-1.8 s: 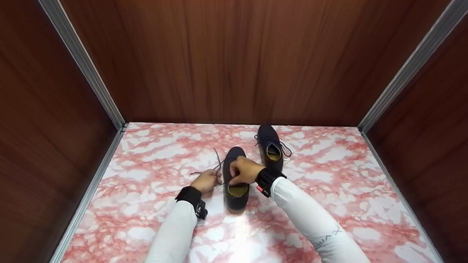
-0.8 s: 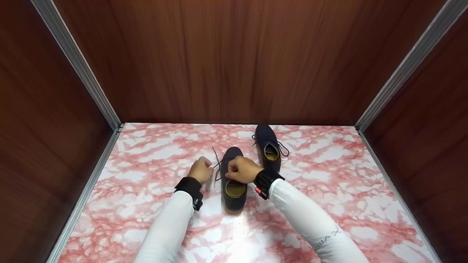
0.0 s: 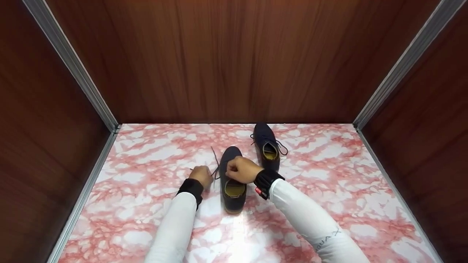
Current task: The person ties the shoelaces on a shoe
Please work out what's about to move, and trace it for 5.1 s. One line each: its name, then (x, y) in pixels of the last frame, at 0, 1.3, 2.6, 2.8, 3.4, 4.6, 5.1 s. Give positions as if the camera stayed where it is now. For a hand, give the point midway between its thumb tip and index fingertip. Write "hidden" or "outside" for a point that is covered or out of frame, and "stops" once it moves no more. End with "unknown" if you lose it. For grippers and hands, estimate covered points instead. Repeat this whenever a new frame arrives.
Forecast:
dark shoelace: (218, 167) (218, 164) (233, 169) stops
left hand: (214, 178) (214, 170) (234, 171) (237, 170) (235, 173) (233, 159) (230, 160)
right hand: (233, 173) (237, 166) (244, 159) (243, 159) (243, 159) (246, 161) (242, 175)

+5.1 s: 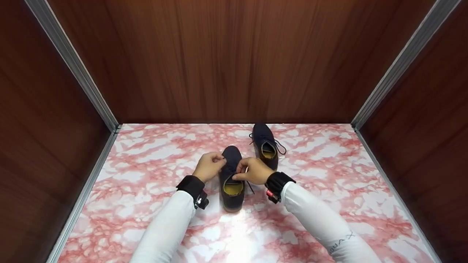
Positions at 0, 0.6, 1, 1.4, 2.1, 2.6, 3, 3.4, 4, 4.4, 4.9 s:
right hand: (241, 173) (245, 169) (244, 171) (246, 169) (245, 164) (244, 163) (242, 163) (243, 161) (244, 161) (242, 163) (240, 164)

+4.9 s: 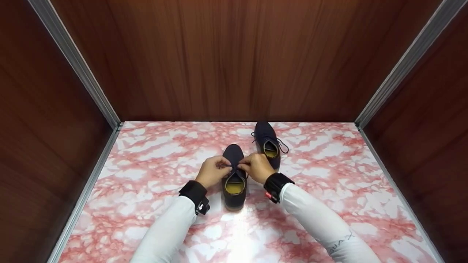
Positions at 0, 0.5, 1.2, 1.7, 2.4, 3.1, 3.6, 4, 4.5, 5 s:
right hand: (242, 162) (242, 163) (245, 162) (247, 163) (250, 164) (248, 165) (244, 174) (244, 179) (249, 169) (253, 161)

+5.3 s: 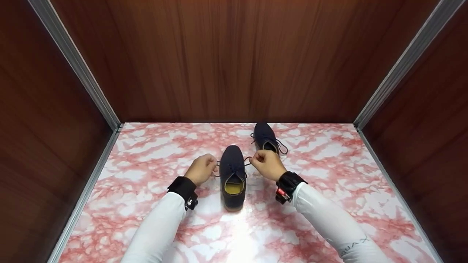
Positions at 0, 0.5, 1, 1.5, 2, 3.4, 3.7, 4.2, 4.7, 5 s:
left hand: (220, 162) (214, 166) (213, 167) (222, 162) (224, 168) (220, 170) (219, 172) (219, 174) (221, 171) (218, 166)
right hand: (256, 159) (262, 160) (264, 161) (256, 162) (256, 165) (264, 163) (266, 162) (267, 164) stops

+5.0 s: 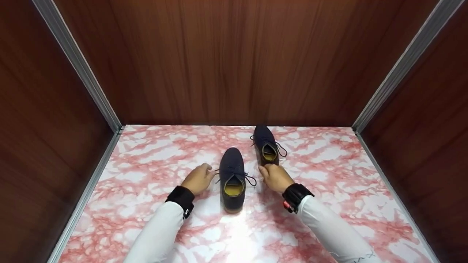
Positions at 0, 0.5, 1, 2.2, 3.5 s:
navy shoe with yellow lining: (233, 180) (233, 180) (232, 180) (233, 177) (231, 151)
dark shoelace: (234, 173) (234, 173) (234, 173) (235, 171) (234, 146)
left hand: (218, 168) (218, 176) (227, 185) (232, 183) (229, 155)
right hand: (264, 169) (258, 178) (247, 189) (243, 188) (241, 158)

